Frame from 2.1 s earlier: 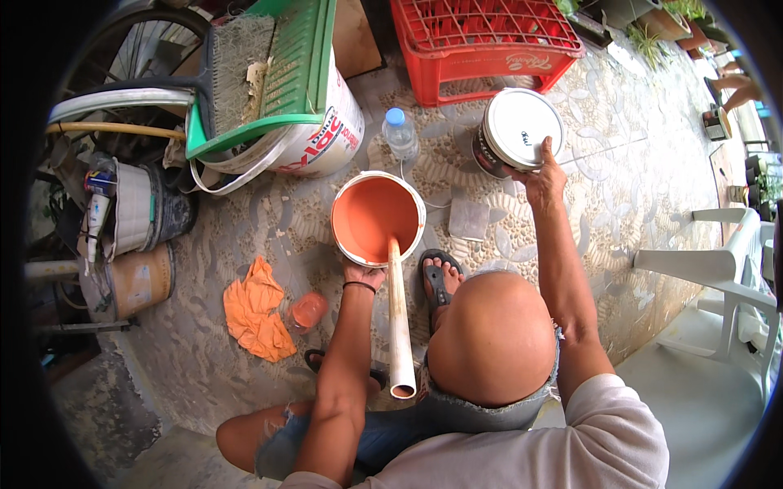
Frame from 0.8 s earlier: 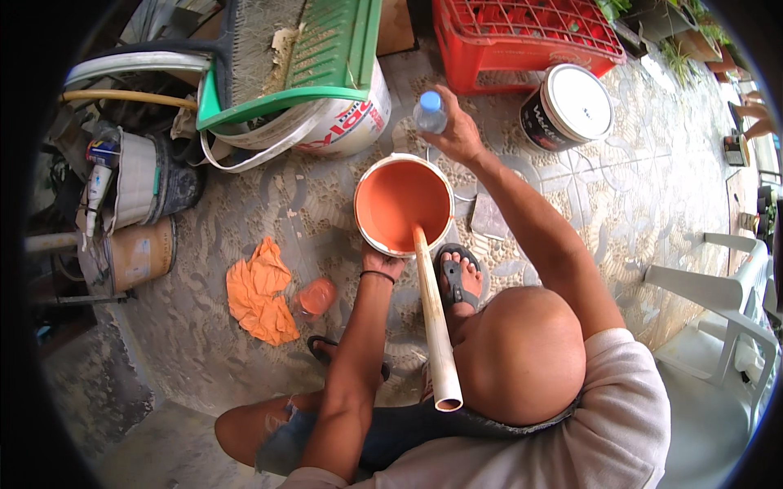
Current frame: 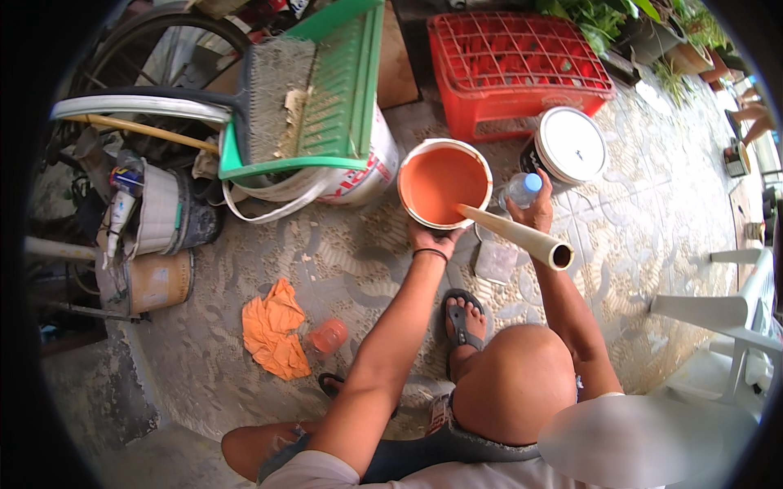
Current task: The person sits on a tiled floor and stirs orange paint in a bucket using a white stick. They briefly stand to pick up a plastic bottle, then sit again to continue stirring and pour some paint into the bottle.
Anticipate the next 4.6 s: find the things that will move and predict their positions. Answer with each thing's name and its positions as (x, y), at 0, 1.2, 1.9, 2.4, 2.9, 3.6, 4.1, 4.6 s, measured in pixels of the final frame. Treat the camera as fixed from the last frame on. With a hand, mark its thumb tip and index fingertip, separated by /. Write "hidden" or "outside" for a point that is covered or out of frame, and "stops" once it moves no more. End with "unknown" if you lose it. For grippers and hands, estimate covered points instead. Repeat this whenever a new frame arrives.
open bucket of orange paint: (444, 185) (450, 165) stops
white pipe stirring stick: (514, 232) (530, 150) stops
clear plastic bottle with blue cap: (519, 193) (525, 172) (512, 181) stops
orange cloth rag: (274, 330) (274, 330) (274, 330) (274, 330) (274, 330) (274, 330) (271, 333) (219, 427)
left hand: (416, 202)/(438, 193) (462, 294)/(470, 290) (329, 298)/(327, 298) (138, 340)/(149, 332) (264, 345)/(255, 318) (209, 356)/(196, 346) (259, 355)/(257, 346) (209, 452)/(203, 436)
right hand: (511, 196)/(544, 168) (509, 190)/(542, 165) (541, 285)/(529, 279) (593, 203)/(591, 191) (606, 142)/(587, 104) (300, 358)/(285, 329) (259, 364)/(274, 340) (216, 449)/(227, 443)

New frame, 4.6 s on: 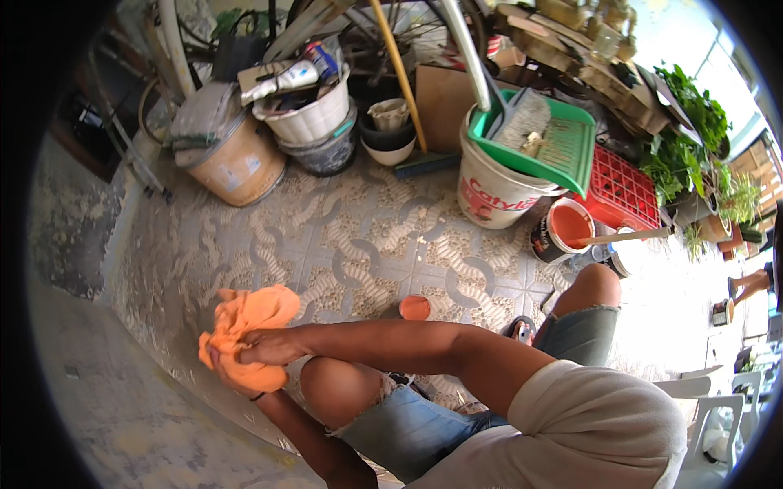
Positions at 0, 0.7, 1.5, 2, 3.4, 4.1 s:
orange cloth rag: (248, 333) (238, 378) (275, 423) (288, 413) hidden hidden
left hand: (213, 352)/(213, 330) (188, 413)/(183, 389) (212, 430)/(212, 402) (269, 351)/(247, 331) (423, 261)/(406, 252) (408, 266)/(392, 256)
right hand: (240, 352)/(248, 355) (234, 426)/(246, 413) (278, 453)/(276, 437) (353, 439)/(355, 417) (480, 314)/(486, 303) (484, 313)/(490, 302)

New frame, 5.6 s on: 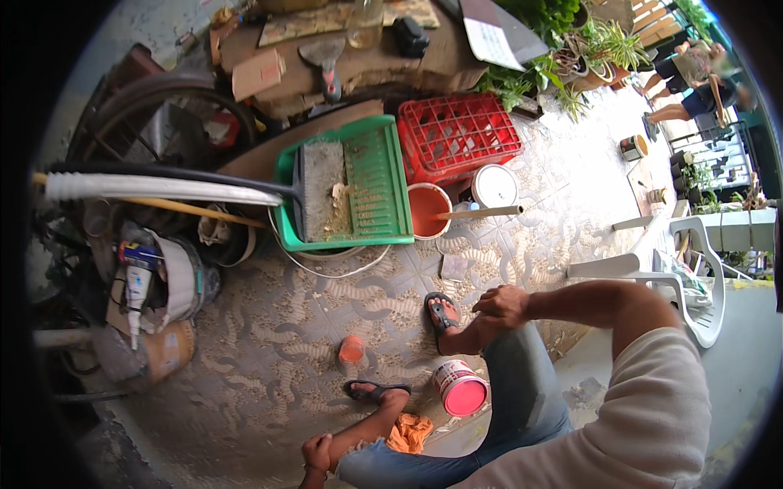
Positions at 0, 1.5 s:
left hand: (330, 438)/(330, 438) (438, 350)/(428, 349)
right hand: (479, 325)/(474, 311) (612, 342)/(606, 347)

